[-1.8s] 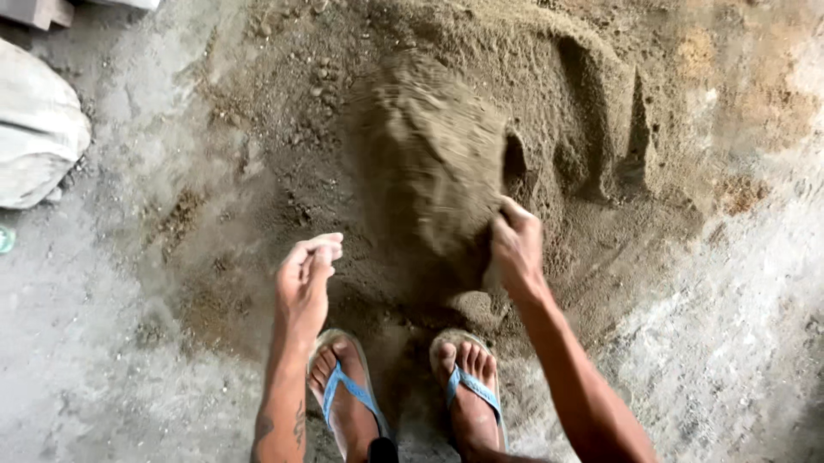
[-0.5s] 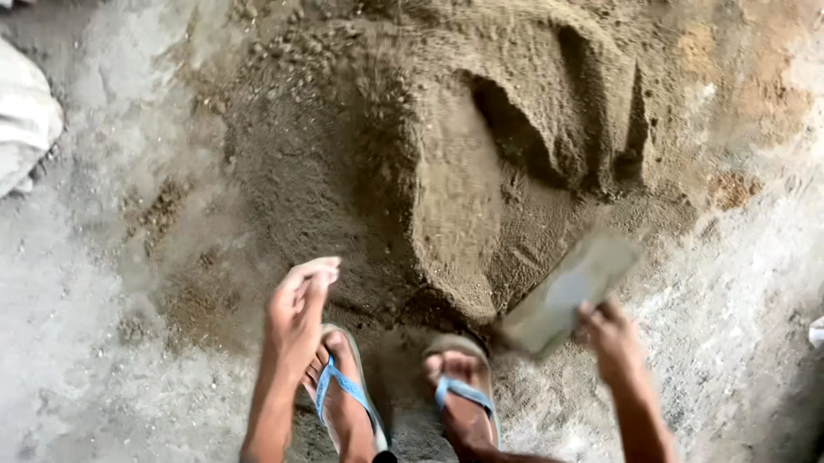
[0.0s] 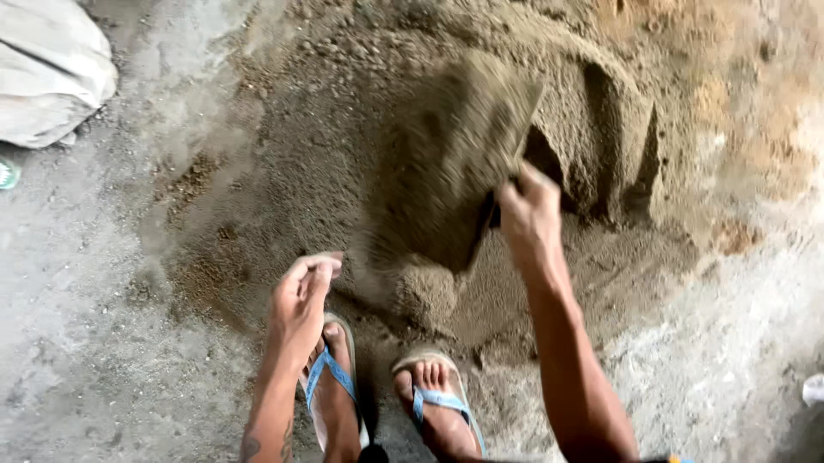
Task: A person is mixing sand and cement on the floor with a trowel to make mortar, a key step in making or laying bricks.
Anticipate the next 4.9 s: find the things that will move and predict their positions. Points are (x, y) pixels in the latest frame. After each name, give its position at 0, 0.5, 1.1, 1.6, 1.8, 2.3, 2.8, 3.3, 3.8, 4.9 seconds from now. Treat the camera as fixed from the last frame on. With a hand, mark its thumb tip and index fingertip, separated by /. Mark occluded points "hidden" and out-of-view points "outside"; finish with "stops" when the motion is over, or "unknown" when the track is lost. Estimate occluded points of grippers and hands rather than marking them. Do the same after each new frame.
flat rectangular trowel blade: (496, 174) (560, 133) (480, 50) (448, 176) (438, 190) (501, 102) (470, 127) (677, 186) (630, 195) (493, 230)
pile of sand and cement mix: (457, 161) (462, 154) (461, 160) (465, 154) (474, 163) (462, 160) (471, 144) (455, 144) (449, 131) (418, 140)
left hand: (327, 263)/(341, 266) (325, 268)/(337, 261) (315, 266)/(331, 262) (309, 263)/(323, 265) (321, 256)/(334, 258) (330, 248)/(345, 247) (370, 220)/(384, 221) (388, 220)/(399, 224) (382, 213)/(396, 220) (325, 245)/(340, 247)
right hand: (505, 185)/(493, 169) (572, 146)/(561, 127) (504, 69)/(477, 48) (478, 185)/(446, 173) (482, 204)/(460, 201) (530, 109)/(535, 119) (484, 155)/(467, 133) (686, 190)/(687, 183) (642, 206)/(645, 194) (488, 248)/(482, 248)

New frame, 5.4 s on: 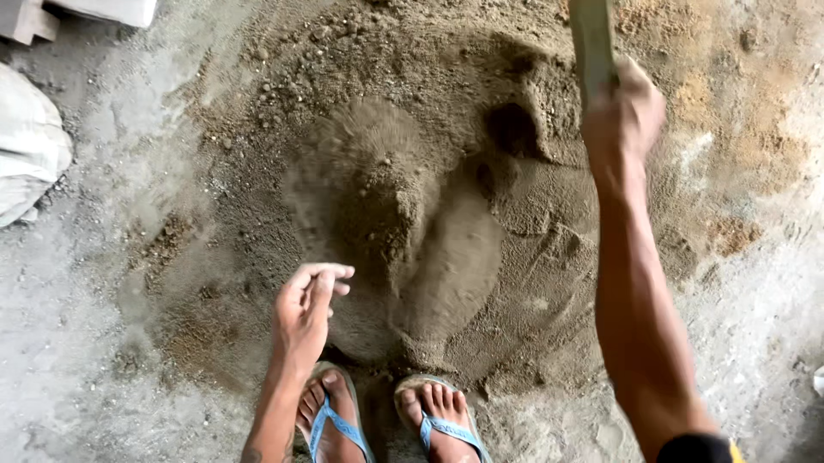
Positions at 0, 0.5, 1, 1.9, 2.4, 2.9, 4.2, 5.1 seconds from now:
flat rectangular trowel blade: (594, 51) (401, 146) (478, 216) (423, 350) (478, 236) (456, 290) (439, 316) (558, 232)
pile of sand and cement mix: (399, 180) (408, 175) (429, 181) (424, 179) (387, 194) (406, 180) (389, 181) (397, 158)
left hand: (325, 271)/(344, 275) (300, 301)/(321, 300) (312, 303)/(331, 303) (313, 305)/(334, 306) (278, 330)/(298, 326) (278, 337)/(300, 333) (246, 318)/(270, 299) (287, 151)/(311, 142)
right hand: (595, 94)/(585, 94) (421, 159)/(397, 158) (486, 201)/(469, 200) (435, 344)/(429, 351) (498, 258)/(492, 252) (484, 283)/(485, 284) (461, 332)/(450, 320) (559, 229)/(564, 214)

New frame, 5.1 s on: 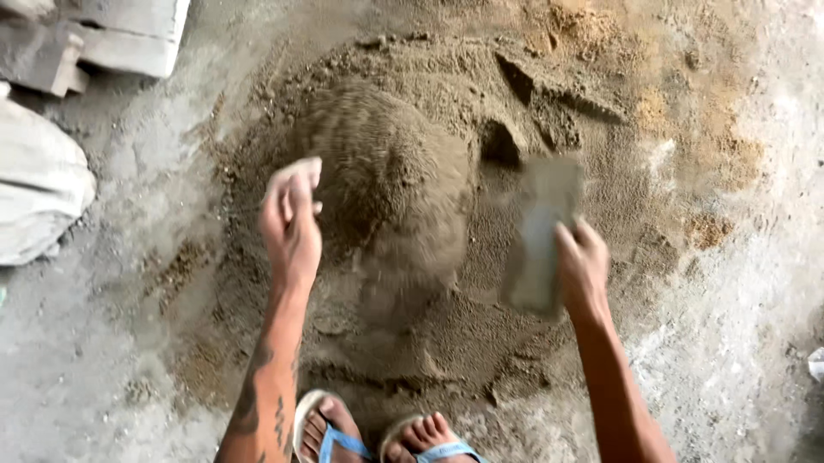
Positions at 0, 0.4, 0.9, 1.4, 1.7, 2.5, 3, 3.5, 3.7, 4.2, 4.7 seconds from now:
flat rectangular trowel blade: (542, 235) (458, 242) (656, 141) (461, 86) (566, 85) (444, 69) (542, 137) (442, 153) (553, 251) (469, 271) (426, 144)
pile of sand and cement mix: (393, 174) (386, 178) (403, 161) (376, 157) (377, 142) (383, 164) (378, 164) (379, 169) (380, 169) (378, 177) (353, 195)
left hand: (296, 173)/(316, 167) (349, 205)/(357, 201) (323, 176)/(331, 171) (320, 167)/(332, 163) (319, 145)/(329, 145) (299, 170)/(311, 169) (339, 169)/(326, 139) (374, 194)/(365, 160) (379, 213)/(371, 178) (348, 247)/(345, 216) (303, 258)/(299, 225)
right hand: (542, 231)/(546, 219) (460, 247)/(455, 236) (664, 133)/(664, 128) (483, 74)/(462, 79) (579, 97)/(586, 91) (477, 80)/(464, 81) (557, 183)/(553, 177) (471, 198)/(461, 180) (555, 286)/(556, 275) (463, 288)/(459, 273) (465, 186)/(456, 182)

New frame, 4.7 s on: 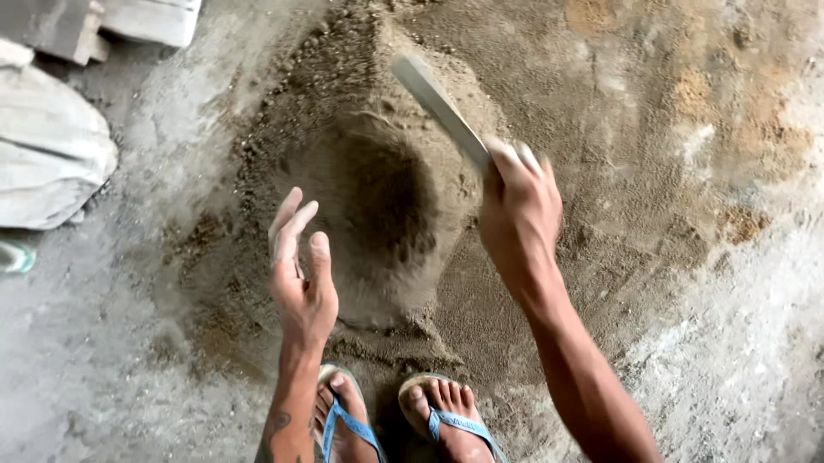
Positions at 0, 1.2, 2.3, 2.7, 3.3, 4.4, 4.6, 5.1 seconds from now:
flat rectangular trowel blade: (451, 122) (273, 269) (285, 213) (347, 342) (383, 275) (424, 244) (517, 260) (485, 228)
pile of sand and cement mix: (373, 174) (380, 185) (362, 174) (354, 194) (359, 188) (365, 183) (366, 190) (370, 176)
left hand: (321, 237)/(318, 203) (291, 297)/(275, 274) (299, 241)/(295, 232) (300, 386)/(305, 369) (344, 268)/(345, 260) (373, 241)/(368, 238) (412, 274)/(398, 246) (382, 265)/(368, 237)
right hand: (490, 168)/(481, 164) (470, 276)/(457, 269) (424, 288)/(413, 283) (383, 338)/(355, 315) (427, 261)/(429, 264) (438, 246)/(438, 241) (520, 287)/(516, 280) (477, 248)/(470, 242)

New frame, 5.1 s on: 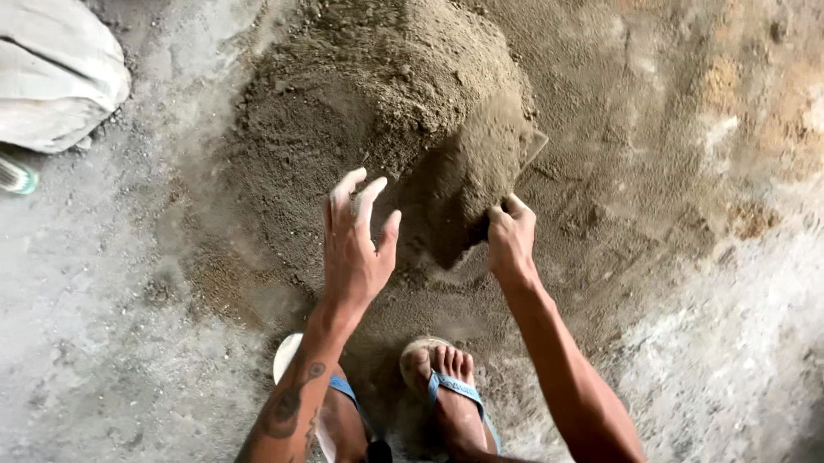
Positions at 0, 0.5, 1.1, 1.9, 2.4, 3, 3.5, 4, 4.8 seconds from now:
flat rectangular trowel blade: (500, 193) (563, 135) (517, 120) (437, 144) (425, 237) (507, 201) (487, 114) (491, 246) (563, 112)
pile of sand and cement mix: (393, 122) (374, 109) (359, 115) (385, 106) (373, 109) (370, 101) (376, 95) (360, 104) (364, 97)
left hand: (396, 213)/(385, 183) (316, 231)/(294, 201) (357, 192)/(343, 164) (330, 230)/(316, 208) (311, 259)/(295, 237) (312, 240)/(298, 219) (321, 229)/(313, 211) (291, 258)/(286, 242) (324, 216)/(317, 199)
right hand: (489, 213)/(482, 206) (570, 140)/(566, 145) (528, 140)/(522, 151) (443, 199)/(444, 197) (419, 238)/(418, 237) (506, 208)/(508, 213) (491, 122)/(484, 117) (497, 242)/(500, 247) (560, 111)/(567, 106)

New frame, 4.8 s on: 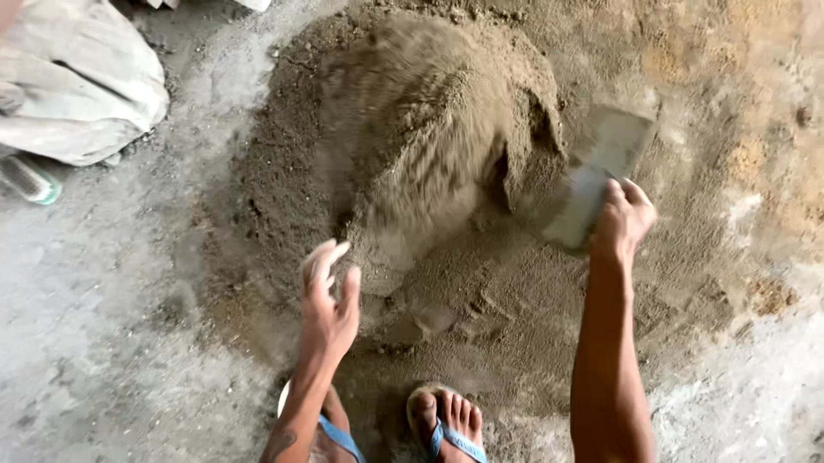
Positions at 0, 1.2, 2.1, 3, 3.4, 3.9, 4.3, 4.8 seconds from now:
flat rectangular trowel blade: (597, 177) (559, 192) (281, 357) (332, 191) (348, 359) (362, 245) (369, 244) (434, 326)
pile of sand and cement mix: (399, 141) (391, 153) (391, 153) (390, 133) (391, 144) (387, 120) (380, 128) (389, 138)
left hand: (354, 265)/(347, 245) (320, 312)/(310, 289) (254, 353)/(251, 353) (314, 194)/(309, 179) (312, 358)/(316, 357) (322, 230)/(321, 233) (328, 252)/(344, 254) (367, 328)/(373, 324)
right hand: (595, 176)/(602, 171) (571, 210)/(569, 199) (338, 419)/(336, 439) (427, 252)/(420, 251) (408, 394)/(403, 396) (445, 264)/(442, 264) (447, 278)/(436, 291) (467, 342)/(456, 348)

